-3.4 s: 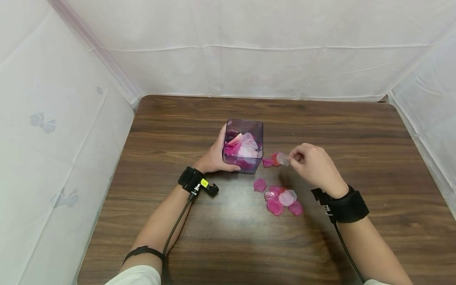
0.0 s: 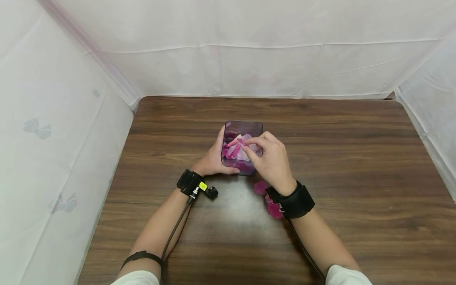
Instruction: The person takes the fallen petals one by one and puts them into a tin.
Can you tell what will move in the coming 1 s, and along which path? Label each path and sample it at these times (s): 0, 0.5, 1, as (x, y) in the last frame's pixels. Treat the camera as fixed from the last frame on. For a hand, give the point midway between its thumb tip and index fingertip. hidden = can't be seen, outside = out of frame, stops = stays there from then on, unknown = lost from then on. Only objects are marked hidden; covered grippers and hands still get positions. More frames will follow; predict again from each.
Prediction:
right hand: (238, 146) (250, 141) (265, 154)

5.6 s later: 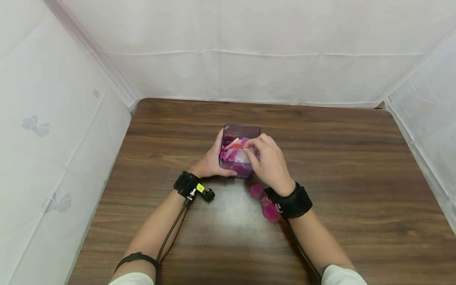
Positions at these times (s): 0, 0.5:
right hand: (240, 149) (264, 147)

